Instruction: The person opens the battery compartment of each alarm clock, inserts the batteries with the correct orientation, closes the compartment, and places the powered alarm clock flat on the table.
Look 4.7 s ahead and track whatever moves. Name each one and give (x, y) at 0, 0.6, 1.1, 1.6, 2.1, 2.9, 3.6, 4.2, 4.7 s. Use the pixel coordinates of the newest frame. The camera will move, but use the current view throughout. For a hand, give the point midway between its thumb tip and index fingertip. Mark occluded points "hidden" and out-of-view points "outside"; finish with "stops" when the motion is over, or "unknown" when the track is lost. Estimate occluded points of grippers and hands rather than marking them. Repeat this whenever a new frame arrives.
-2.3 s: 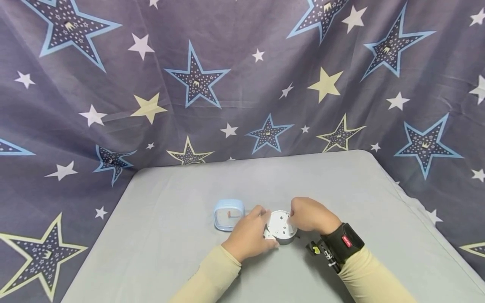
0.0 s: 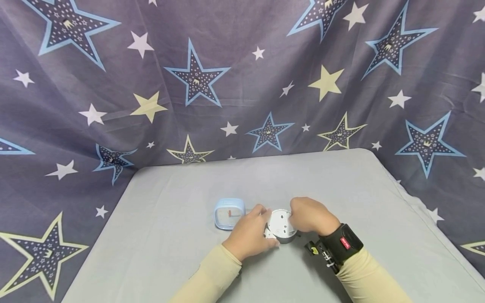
right hand: (287, 218) (289, 218) (288, 218) (286, 219) (285, 219) (286, 220) (286, 216) (287, 212) (290, 199)

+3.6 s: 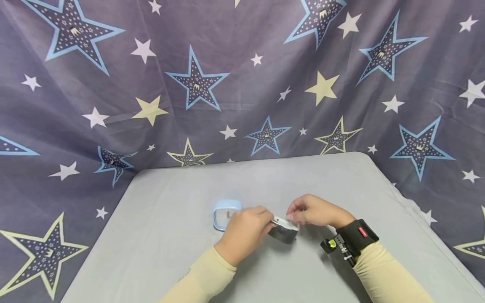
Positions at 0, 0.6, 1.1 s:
left hand: (266, 222) (268, 212) (273, 205)
right hand: (283, 217) (284, 212) (287, 200)

